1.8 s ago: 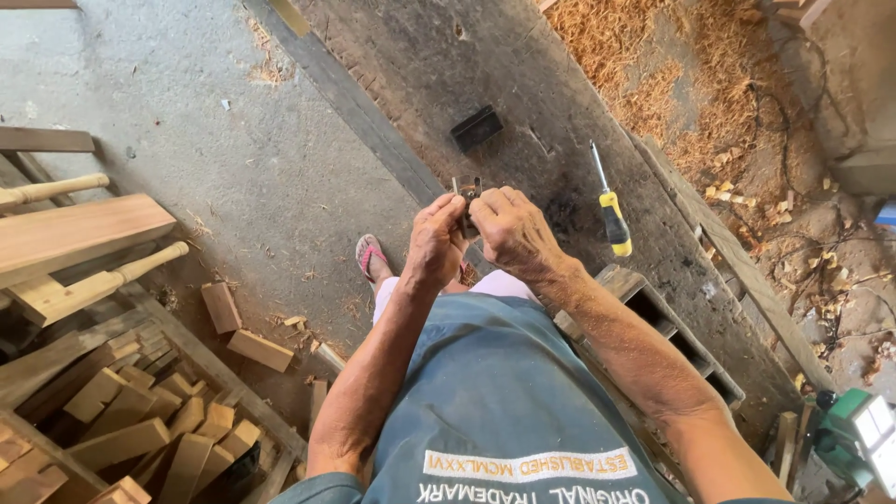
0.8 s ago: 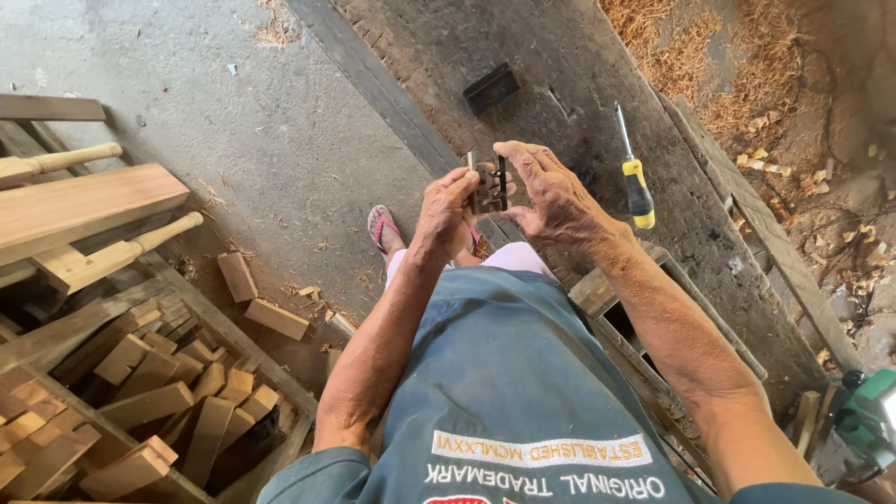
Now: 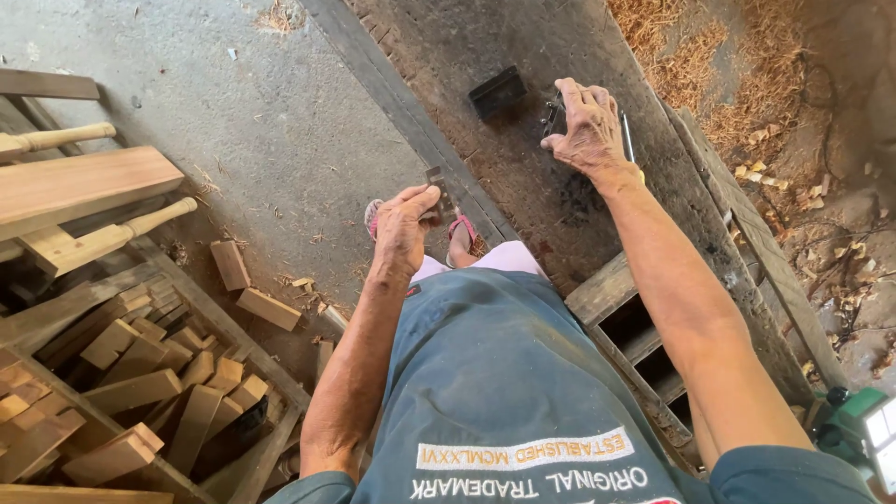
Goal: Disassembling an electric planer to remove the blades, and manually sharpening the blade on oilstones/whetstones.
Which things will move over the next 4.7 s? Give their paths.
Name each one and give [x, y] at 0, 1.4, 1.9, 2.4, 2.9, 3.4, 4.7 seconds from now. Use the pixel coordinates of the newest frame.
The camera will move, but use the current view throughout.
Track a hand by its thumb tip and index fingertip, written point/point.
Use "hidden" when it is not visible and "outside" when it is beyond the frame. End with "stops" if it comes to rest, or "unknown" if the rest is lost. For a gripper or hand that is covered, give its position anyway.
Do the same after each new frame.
slotted metal planer blade: [440, 196] [345, 133] outside outside outside outside outside
left hand: [431, 191]/[435, 185] [336, 127]/[337, 120] outside outside outside outside outside
right hand: [546, 147]/[560, 82] [204, 362]/[202, 238] outside outside outside outside outside

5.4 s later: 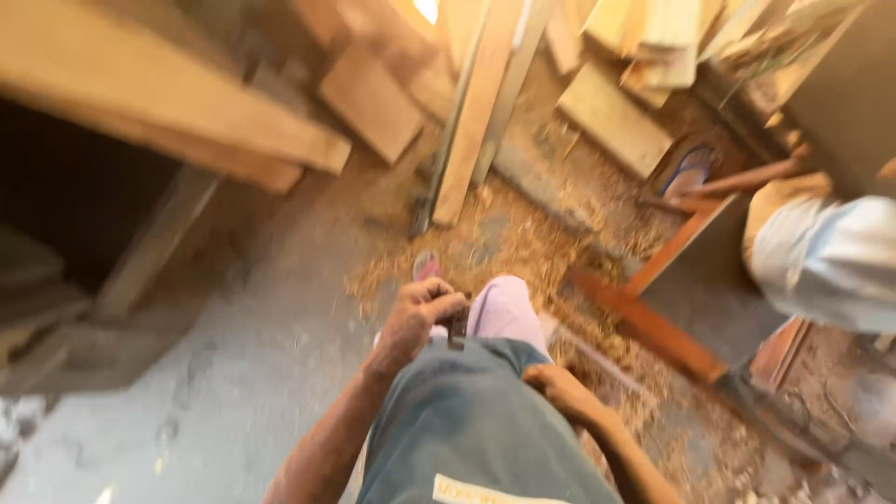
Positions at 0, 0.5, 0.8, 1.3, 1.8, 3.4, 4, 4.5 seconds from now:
slotted metal planer blade: [458, 325] [713, 29] outside outside outside outside hidden outside
left hand: [460, 297]/[459, 306] outside/[717, 2] outside outside outside outside unknown
right hand: [531, 387]/[529, 383] outside outside outside outside outside unknown

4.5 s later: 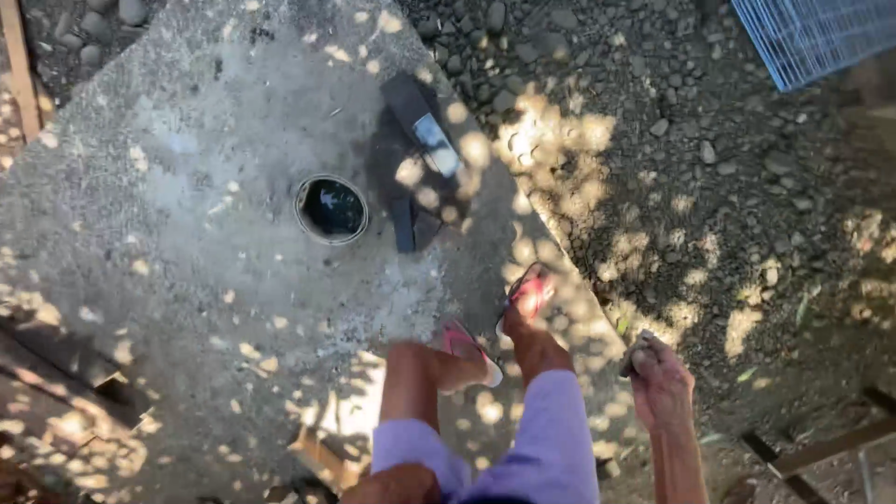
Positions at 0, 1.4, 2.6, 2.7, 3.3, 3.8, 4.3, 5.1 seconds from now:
slotted metal planer blade: [634, 356] [453, 143] [442, 118] [461, 153] [455, 155] [450, 134] [449, 137] [448, 142]
small light blue whetstone: [435, 144] [411, 174] stops
left hand: [460, 495]/[456, 496] [409, 174]/[399, 175] [332, 198]/[343, 208] [327, 190]/[336, 201] [458, 176]/[449, 182] stops
right hand: [645, 355]/[643, 337] [452, 147]/[464, 146] [445, 123]/[456, 121] [456, 149]/[462, 148] [453, 145]/[460, 150] [455, 133]/[463, 137] [451, 135]/[459, 140] [452, 143]/[459, 149]

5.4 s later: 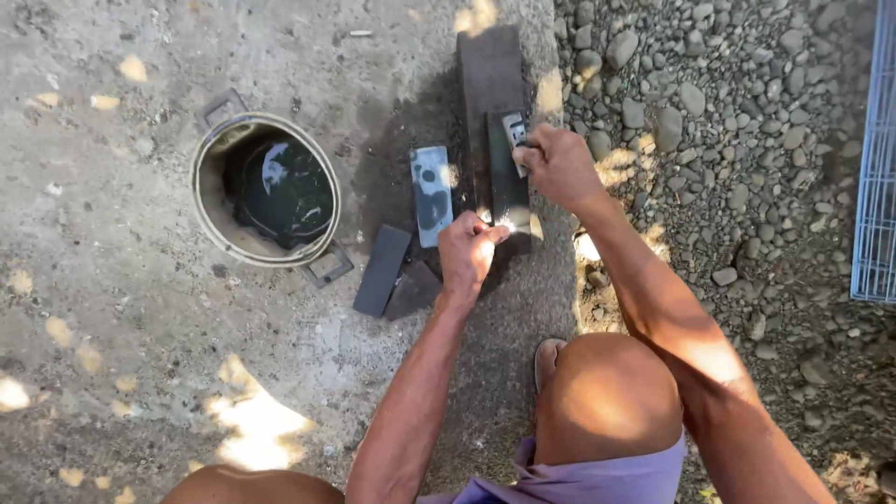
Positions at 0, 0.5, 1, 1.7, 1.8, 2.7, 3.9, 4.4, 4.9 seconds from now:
slotted metal planer blade: [517, 139] [515, 133] [513, 117] [517, 111] [514, 189] [513, 105] [516, 193] [520, 122] [542, 123]
right hand: [515, 152]/[526, 158] [516, 145]/[536, 157] [517, 131]/[535, 139] [523, 140]/[533, 143] [527, 195]/[533, 190] [521, 131]/[539, 144] [524, 170]/[533, 187] [522, 132]/[538, 149] [555, 114]/[541, 134]

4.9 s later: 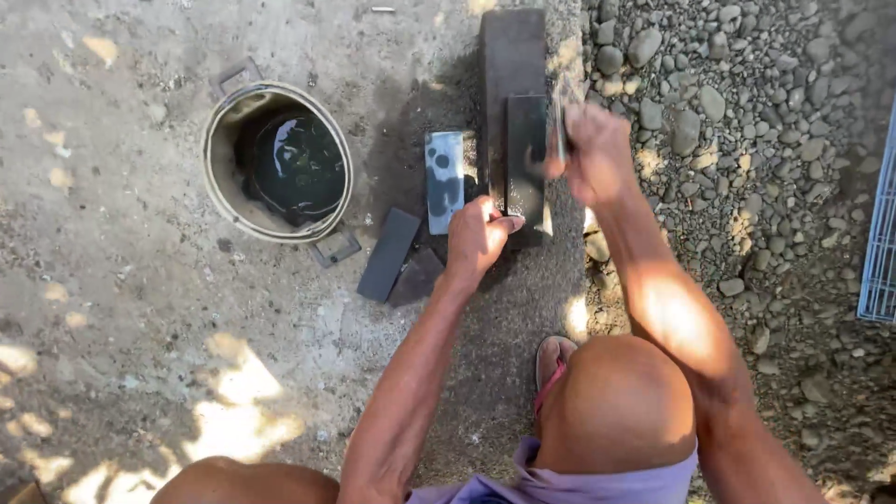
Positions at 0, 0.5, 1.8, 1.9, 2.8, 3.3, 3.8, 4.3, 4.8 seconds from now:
slotted metal planer blade: [561, 115] [538, 211] [416, 202] [445, 207] [492, 195] [491, 207] [468, 215] [490, 169] [510, 126]
long dark green-grey whetstone: [526, 164] [526, 164] [526, 164] [526, 164] [526, 164] [526, 164] [526, 164] [631, 196] [543, 89]
flat dark brown tapered blade holder: [417, 277] [417, 277] [496, 221] [511, 201] [545, 187] [539, 202] [454, 164] [522, 91] [513, 110]
left hand: [516, 218]/[496, 222] [503, 196]/[508, 198] [414, 202]/[416, 201] [440, 205]/[444, 202] [492, 195]/[494, 201] [489, 202]/[490, 210] [452, 194]/[437, 165] [516, 121]/[519, 105] [503, 134]/[489, 125]
right hand: [576, 107]/[560, 127] [544, 195]/[527, 229] [502, 235]/[498, 216] [522, 206]/[517, 181] [547, 191]/[534, 172] [538, 205]/[534, 191] [498, 223]/[536, 160] [617, 228]/[604, 211] [578, 148]/[591, 128]

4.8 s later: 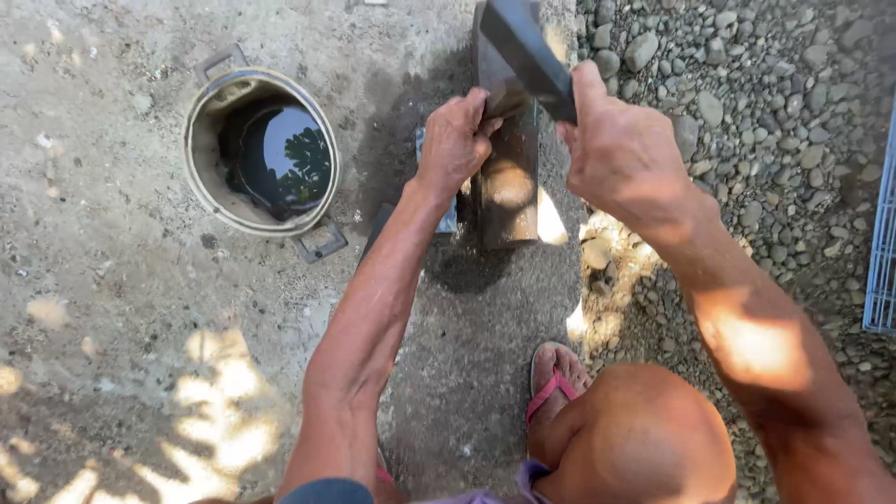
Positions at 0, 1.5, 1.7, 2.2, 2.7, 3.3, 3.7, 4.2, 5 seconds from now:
slotted metal planer blade: [501, 112] [426, 162] [438, 179] [443, 242] [556, 266] [660, 235] [531, 187] [538, 144] [545, 95]
long dark green-grey whetstone: [532, 59] [528, 164] [527, 165] [519, 160] stops
flat dark brown tapered blade holder: [504, 92] [398, 114] [418, 128] [458, 195] [593, 277] [692, 266] [530, 213] [533, 173] [540, 118]
left hand: [495, 121]/[480, 111] [415, 152]/[411, 143] [423, 172]/[422, 162] [443, 222]/[456, 197] [562, 198]/[492, 132] [548, 202]/[502, 152] [509, 224]/[471, 195] [507, 224]/[476, 207] [508, 224]/[491, 226]
right hand: [569, 128]/[583, 106] [539, 188]/[538, 190] [542, 186]/[550, 184] [534, 183]/[543, 162] [588, 312]/[605, 244] [664, 295]/[703, 242] [518, 228]/[545, 192] [521, 177]/[533, 161] [528, 124]/[540, 112]

